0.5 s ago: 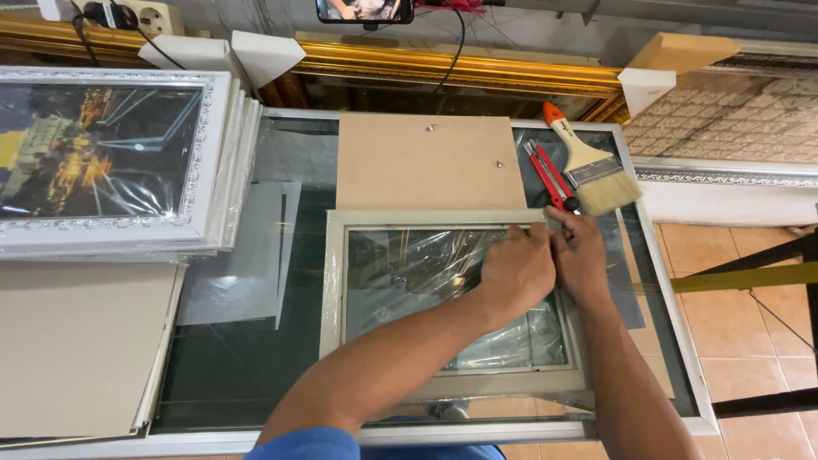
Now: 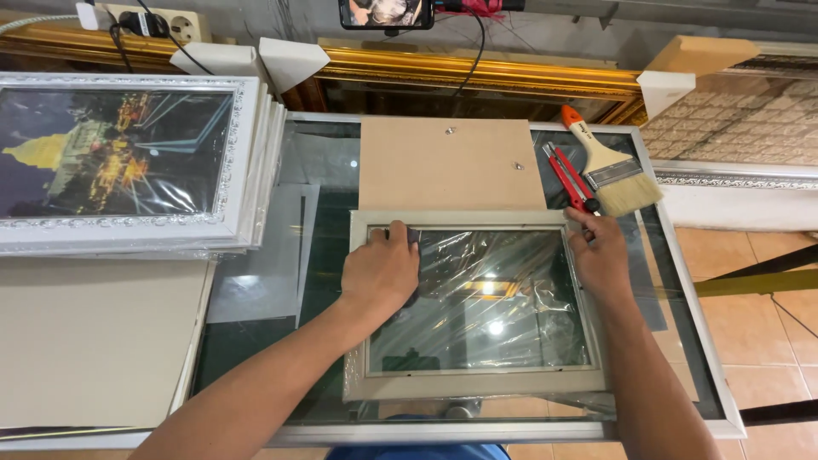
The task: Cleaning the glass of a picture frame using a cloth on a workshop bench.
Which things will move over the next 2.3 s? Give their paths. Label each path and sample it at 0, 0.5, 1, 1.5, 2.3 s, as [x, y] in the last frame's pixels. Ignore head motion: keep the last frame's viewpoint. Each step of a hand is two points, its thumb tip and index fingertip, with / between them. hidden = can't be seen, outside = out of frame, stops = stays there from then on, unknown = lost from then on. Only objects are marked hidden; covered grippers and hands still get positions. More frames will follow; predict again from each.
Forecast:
dark blue cloth: [412, 238] [476, 218] [565, 191] [563, 240] [382, 308]
left hand: [412, 248]/[394, 242] [573, 245]/[563, 239] [557, 188]/[556, 203] [369, 205]/[364, 204] [372, 204]/[364, 210]
right hand: [569, 235]/[569, 209] [580, 234]/[570, 209] [577, 213]/[571, 176] [559, 249]/[571, 229] [400, 318]/[384, 297]

